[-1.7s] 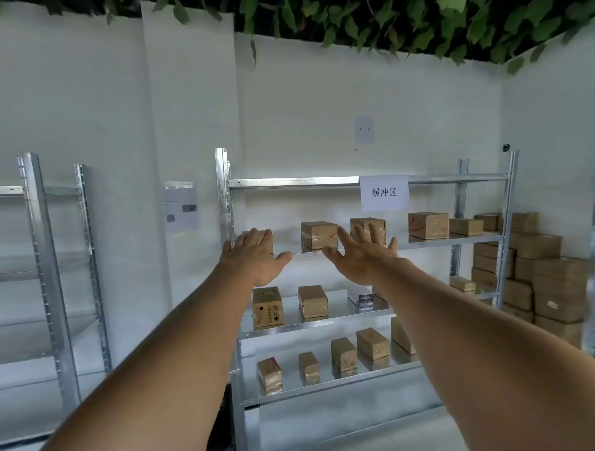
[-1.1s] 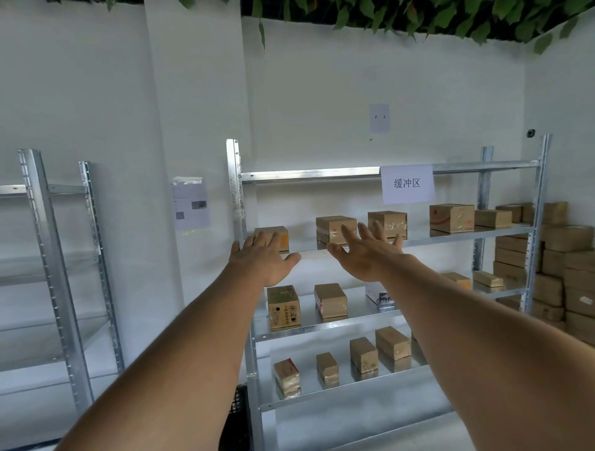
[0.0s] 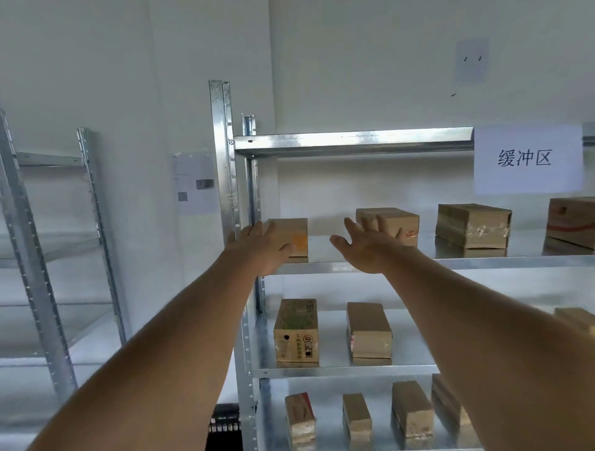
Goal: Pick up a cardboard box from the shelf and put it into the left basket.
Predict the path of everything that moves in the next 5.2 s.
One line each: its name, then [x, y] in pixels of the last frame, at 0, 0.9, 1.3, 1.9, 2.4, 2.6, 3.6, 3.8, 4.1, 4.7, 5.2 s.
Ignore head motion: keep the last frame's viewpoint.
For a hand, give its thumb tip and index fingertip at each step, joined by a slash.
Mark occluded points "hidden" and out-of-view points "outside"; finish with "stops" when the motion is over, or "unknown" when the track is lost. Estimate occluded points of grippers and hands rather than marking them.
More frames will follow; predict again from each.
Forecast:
cardboard box with orange tape: [290, 236] [290, 236] [289, 230] [295, 215] [296, 211] [299, 210] [298, 214] [295, 215] [301, 212] stops
left hand: [292, 242]/[275, 219] [276, 221]/[260, 216] [272, 223]/[275, 234] [279, 236]/[277, 231] [278, 232]/[277, 227] [278, 229]/[275, 222] [287, 238]/[287, 227] [284, 236]/[284, 229] [277, 232]/[276, 225] stops
right hand: [332, 235]/[345, 216] [300, 225]/[311, 216] [308, 221]/[311, 233] [312, 236]/[315, 229] [321, 222]/[316, 228] [316, 222]/[316, 228] [310, 234]/[308, 229] [313, 230]/[310, 226] [307, 231]/[317, 226] [319, 231]/[321, 224] [317, 231]/[320, 226]

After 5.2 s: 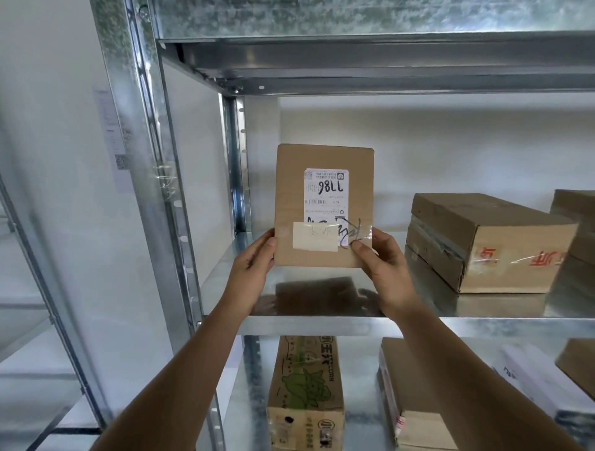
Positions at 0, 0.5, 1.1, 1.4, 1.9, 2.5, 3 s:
cardboard box with orange tape: [324, 206] [316, 209] [331, 297] outside outside outside [27, 431]
left hand: [273, 243]/[277, 228] [271, 238]/[274, 224] [248, 347]/[254, 308] outside outside outside outside
right hand: [355, 245]/[360, 231] [352, 246]/[358, 233] [396, 356]/[392, 314] outside outside outside [44, 448]/[57, 438]

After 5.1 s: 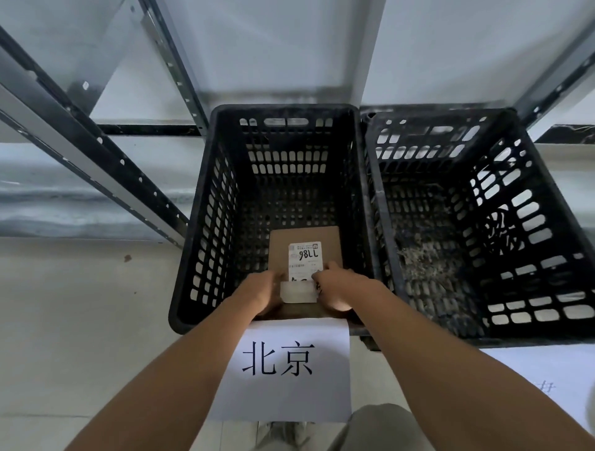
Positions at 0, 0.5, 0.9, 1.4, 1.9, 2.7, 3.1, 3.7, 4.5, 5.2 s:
cardboard box with orange tape: [305, 267] [302, 268] [311, 272] [310, 269] [360, 125] hidden hidden hidden hidden hidden
left hand: [279, 294]/[279, 273] [270, 294]/[278, 258] [284, 296]/[292, 272] [282, 285]/[300, 258] outside unknown
right hand: [330, 293]/[320, 279] [322, 294]/[318, 280] [332, 299]/[325, 287] [330, 294]/[322, 271] outside unknown

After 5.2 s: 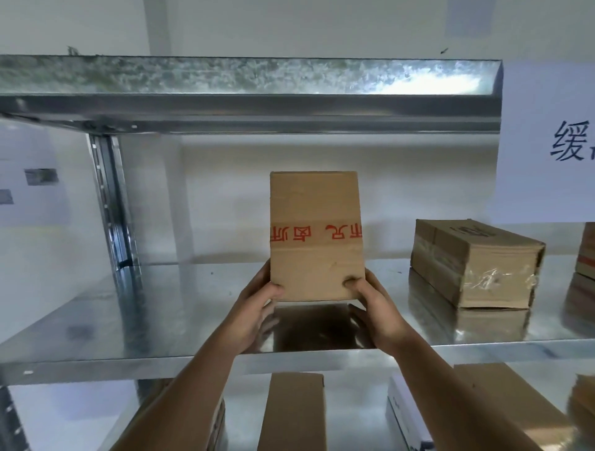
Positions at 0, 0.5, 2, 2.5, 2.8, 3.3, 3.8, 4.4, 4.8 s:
cardboard box with red-lettered tape: [317, 236] [315, 237] [323, 242] [326, 236] [325, 239] [325, 241] [324, 242] [313, 246] [273, 344]
left hand: [283, 289]/[284, 261] [298, 283]/[283, 258] [305, 297]/[290, 260] [288, 287]/[283, 260] [274, 277]/[278, 262] [294, 285]/[288, 266] [292, 281]/[280, 256] [260, 271]/[276, 262] [168, 410]/[193, 379]
right hand: [346, 283]/[344, 267] [348, 275]/[346, 265] [346, 282]/[348, 270] [354, 276]/[368, 263] [347, 281]/[361, 272] [345, 283]/[354, 263] [343, 281]/[347, 262] [337, 282]/[345, 273] [317, 430]/[342, 371]

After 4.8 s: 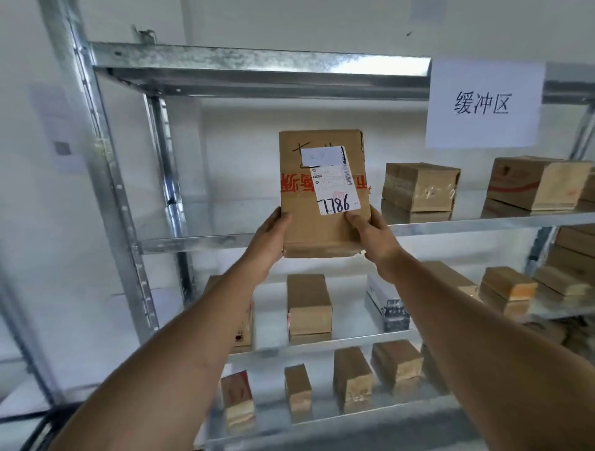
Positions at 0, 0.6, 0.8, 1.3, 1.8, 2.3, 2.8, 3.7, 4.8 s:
cardboard box with red-lettered tape: [324, 193] [202, 277] [108, 299] outside outside [15, 336] [43, 402] [78, 436] [86, 445]
left hand: [288, 212]/[291, 208] [149, 303]/[166, 281] [47, 322]/[74, 302] outside outside outside [13, 415]/[26, 407] [55, 448]/[64, 438] outside/[81, 443]
right hand: [350, 210]/[356, 201] [241, 283]/[260, 277] [154, 304]/[182, 296] outside/[12, 332] [6, 332]/[35, 330] [26, 343]/[50, 342] [49, 408]/[70, 406] [85, 440]/[104, 425] outside/[92, 445]

